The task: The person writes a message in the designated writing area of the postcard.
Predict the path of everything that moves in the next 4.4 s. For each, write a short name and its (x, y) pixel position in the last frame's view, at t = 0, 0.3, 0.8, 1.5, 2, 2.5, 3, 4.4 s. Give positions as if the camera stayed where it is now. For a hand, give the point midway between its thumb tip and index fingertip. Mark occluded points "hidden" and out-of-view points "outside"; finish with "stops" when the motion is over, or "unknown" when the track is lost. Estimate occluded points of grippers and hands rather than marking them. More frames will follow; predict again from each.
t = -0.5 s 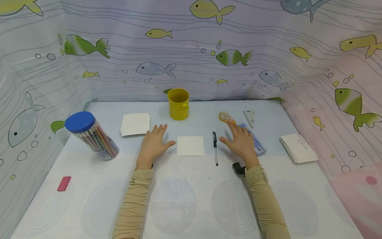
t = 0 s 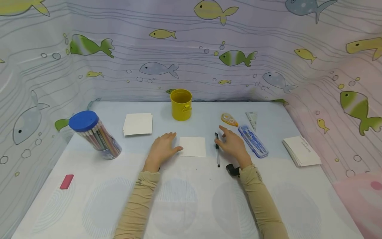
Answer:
clear pen with black grip: (218, 151) (218, 151) (218, 150) (214, 138) (212, 137) (204, 142) (206, 146) (209, 141)
black pen cap: (217, 137) (217, 137) (215, 137) (210, 135) (205, 133) (194, 140) (190, 145) (180, 138)
left hand: (175, 141) (177, 145) (177, 147) (179, 148) (181, 146) (183, 140) (188, 146) (175, 139)
right hand: (214, 134) (212, 135) (210, 139) (209, 139) (206, 138) (196, 142) (191, 147) (196, 140)

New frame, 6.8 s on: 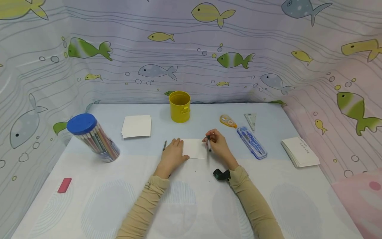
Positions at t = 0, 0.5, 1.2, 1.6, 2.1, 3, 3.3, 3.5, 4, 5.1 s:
clear pen with black grip: (209, 143) (211, 137) (202, 130) (196, 128) (194, 128) stops
right hand: (203, 138) (199, 134) (185, 134) (181, 136) stops

